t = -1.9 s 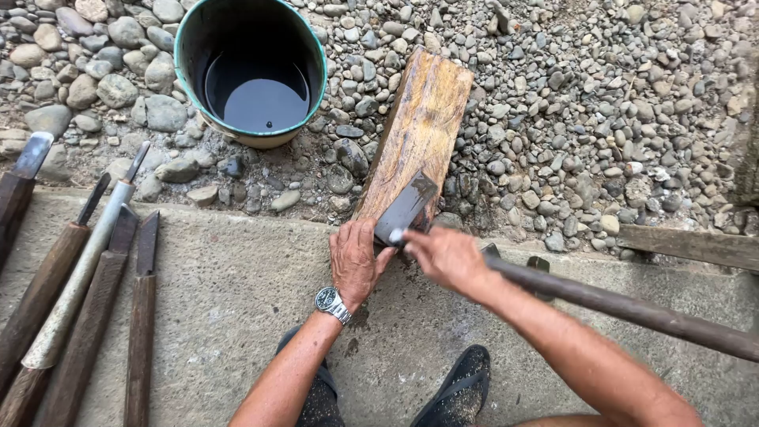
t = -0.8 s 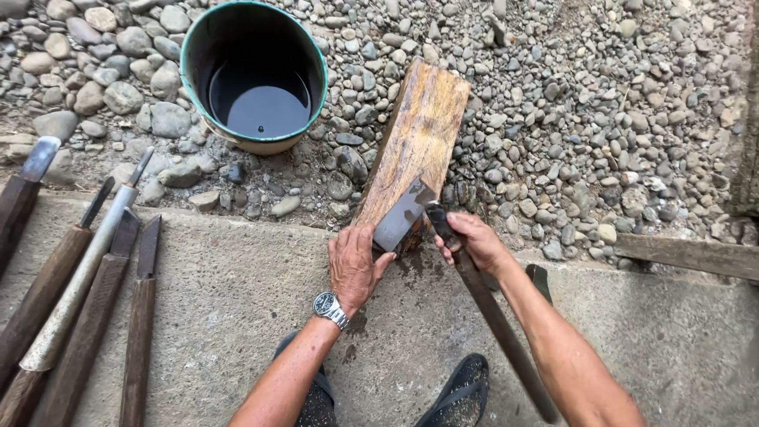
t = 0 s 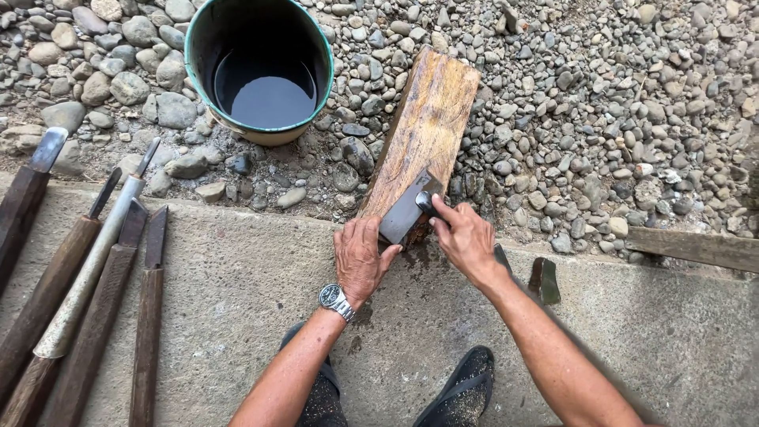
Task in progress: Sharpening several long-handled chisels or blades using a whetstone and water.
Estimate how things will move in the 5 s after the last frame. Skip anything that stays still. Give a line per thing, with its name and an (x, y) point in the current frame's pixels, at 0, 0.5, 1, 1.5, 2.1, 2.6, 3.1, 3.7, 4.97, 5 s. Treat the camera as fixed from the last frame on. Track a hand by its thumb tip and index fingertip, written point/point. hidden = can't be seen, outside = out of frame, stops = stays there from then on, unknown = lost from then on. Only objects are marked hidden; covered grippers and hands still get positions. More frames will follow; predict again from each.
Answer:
long wooden-handled gouge chisel: (519, 305) (559, 307) (547, 315) hidden hidden (502, 279) (499, 267) (569, 317) (573, 309) (571, 295)
right hand: (434, 221)/(435, 198) (442, 216)/(426, 195) (421, 230)/(407, 212) (445, 203)/(434, 185) (449, 198)/(442, 180) (455, 207)/(442, 207) (451, 211)/(442, 199) (424, 241)/(415, 221) (434, 218)/(427, 196) (437, 209)/(433, 185)

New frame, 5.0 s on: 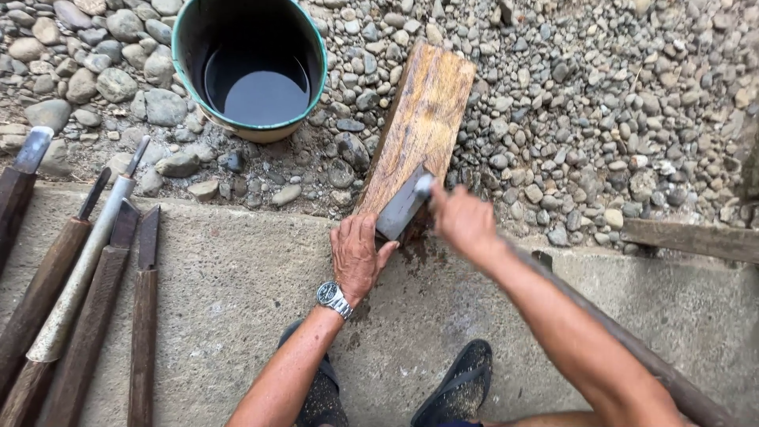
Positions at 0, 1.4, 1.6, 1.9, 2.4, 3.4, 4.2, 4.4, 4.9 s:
long wooden-handled gouge chisel: (567, 292) (562, 314) (564, 313) (502, 270) (485, 243) (582, 268) (568, 290) (493, 264) (479, 243)
right hand: (434, 207)/(430, 183) (435, 208)/(426, 189) (433, 211)/(427, 196) (446, 210)/(436, 203) (452, 197)/(444, 203) (427, 227)/(418, 214) (437, 204)/(433, 198) (445, 198)/(436, 209) (444, 195)/(438, 207)

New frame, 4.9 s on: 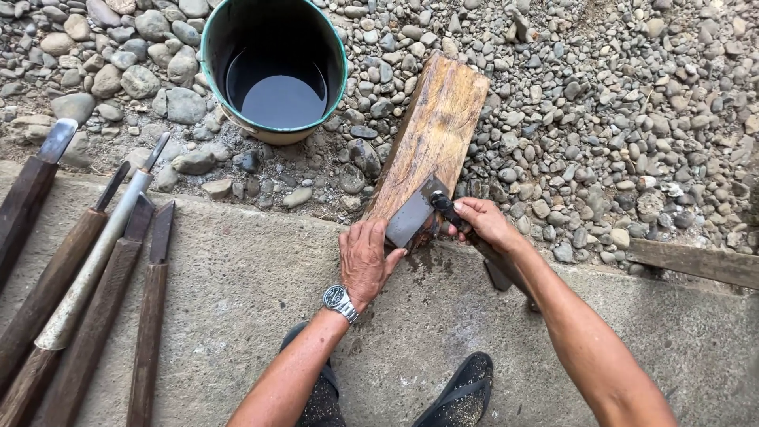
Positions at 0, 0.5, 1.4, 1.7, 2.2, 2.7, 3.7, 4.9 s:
long wooden-handled gouge chisel: (489, 253) (594, 256) (589, 250) (585, 259) (499, 268) (514, 269) (578, 330) (376, 261)
right hand: (455, 204)/(449, 215) (443, 206)/(439, 188) (434, 239)/(427, 225) (428, 243)/(415, 227) (460, 207)/(453, 217) (459, 205)/(448, 205) (441, 248)/(413, 229) (430, 188)/(447, 168)

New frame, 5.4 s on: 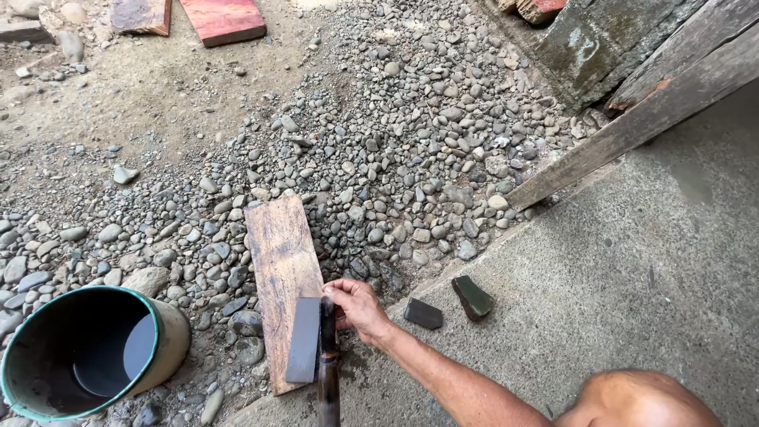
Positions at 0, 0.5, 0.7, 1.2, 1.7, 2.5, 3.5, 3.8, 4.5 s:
long wooden-handled gouge chisel: (328, 409) outside outside outside outside outside outside outside outside
long gray rectangular whetstone: (304, 340) (304, 340) (304, 340) (302, 334) (380, 369) (384, 403) stops
small dark whetstone: (423, 314) (423, 314) (423, 314) (423, 314) (423, 314) (383, 323) (254, 349) (186, 363) (304, 358)
right hand: (328, 290)/(322, 292) (328, 300)/(322, 302) (344, 298)/(336, 301) (316, 376)/(287, 375) (405, 418)/(384, 422) (389, 326)/(385, 308) (151, 350)/(132, 353) (251, 336)/(241, 319) (332, 359)/(324, 331)

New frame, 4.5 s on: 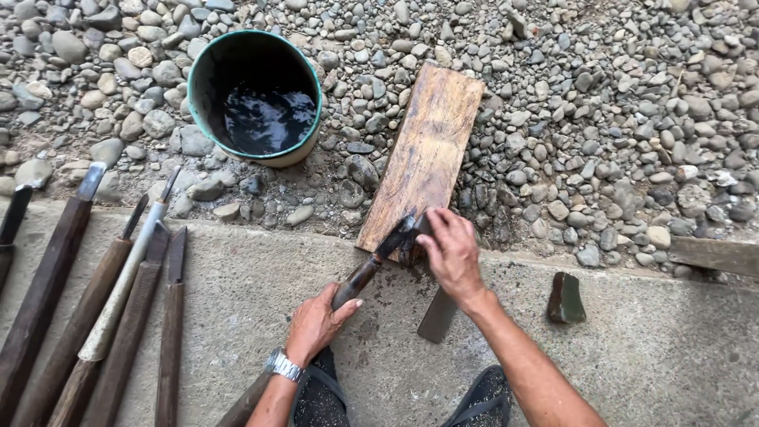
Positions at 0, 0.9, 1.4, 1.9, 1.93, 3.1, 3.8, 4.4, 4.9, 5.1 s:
long wooden-handled gouge chisel: (324, 313) (323, 326) (322, 324) (319, 325) (320, 324) (308, 329) (310, 331) (305, 334) (306, 322) (308, 321)
small dark whetstone: (423, 229) (428, 221) (417, 239) (426, 239) (427, 231) (417, 232) (410, 235) (404, 236) (392, 237) (403, 223)
left hand: (359, 305)/(346, 296) (359, 302)/(340, 302) (357, 302)/(339, 304) (360, 307)/(340, 301) (361, 306)/(340, 303) (348, 302)/(328, 302) (350, 302)/(329, 303) (345, 304)/(324, 301) (343, 296)/(330, 297) (344, 295)/(329, 296)
right hand: (421, 240)/(429, 213) (416, 235)/(417, 219) (414, 241)/(415, 225) (413, 244)/(415, 225) (412, 243)/(415, 225) (402, 241)/(407, 225) (398, 239)/(405, 224) (400, 237)/(401, 221) stops

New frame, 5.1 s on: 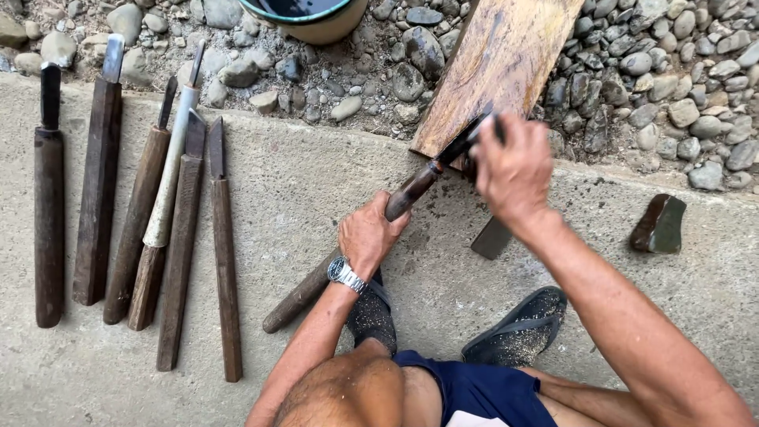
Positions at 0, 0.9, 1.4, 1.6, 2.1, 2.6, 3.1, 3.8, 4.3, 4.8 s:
small dark whetstone: (497, 130) (471, 145) (474, 148) (491, 136) (515, 123) (508, 136) (495, 143) (482, 147) (500, 130) (502, 123)

